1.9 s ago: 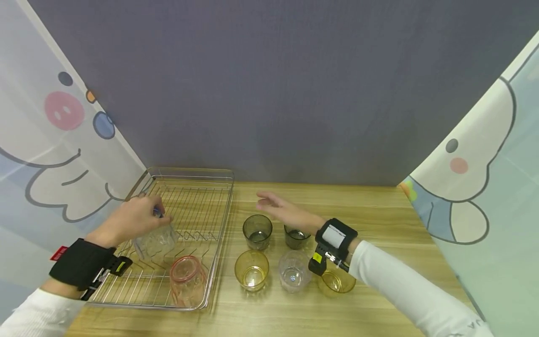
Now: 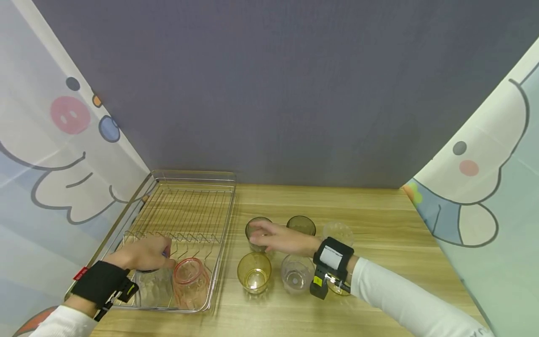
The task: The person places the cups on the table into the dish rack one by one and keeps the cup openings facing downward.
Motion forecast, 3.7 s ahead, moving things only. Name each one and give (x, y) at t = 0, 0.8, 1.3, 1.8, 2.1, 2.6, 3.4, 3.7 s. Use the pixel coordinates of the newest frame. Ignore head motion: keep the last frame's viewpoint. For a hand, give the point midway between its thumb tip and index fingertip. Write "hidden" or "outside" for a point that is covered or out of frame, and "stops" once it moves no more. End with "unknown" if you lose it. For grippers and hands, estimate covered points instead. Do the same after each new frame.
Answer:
left hand: (166, 270) (164, 267) (159, 262) (162, 267) (164, 264) (167, 251) (187, 205) unknown
right hand: (247, 236) (250, 237) (250, 238) (249, 242) (252, 244) (265, 232) (303, 197) unknown

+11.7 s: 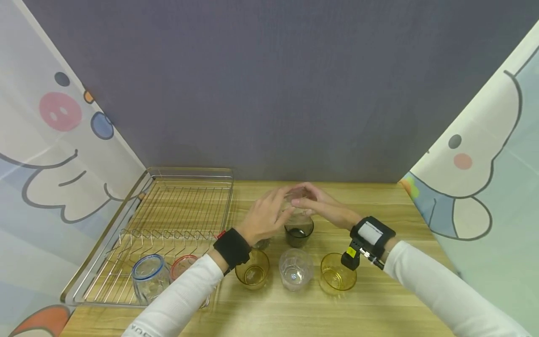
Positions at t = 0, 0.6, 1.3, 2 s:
clear faceted glass: (297, 206) (288, 206) (279, 200) hidden
left hand: (294, 199) (273, 193) (265, 188) unknown
right hand: (291, 197) (288, 196) (296, 185) unknown

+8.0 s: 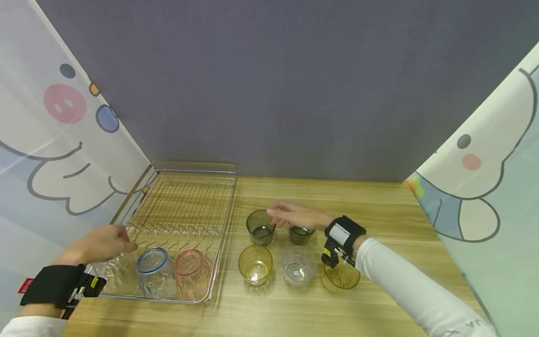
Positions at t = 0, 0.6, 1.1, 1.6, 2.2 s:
right hand: (267, 213) (268, 212) (270, 211) (277, 207) unknown

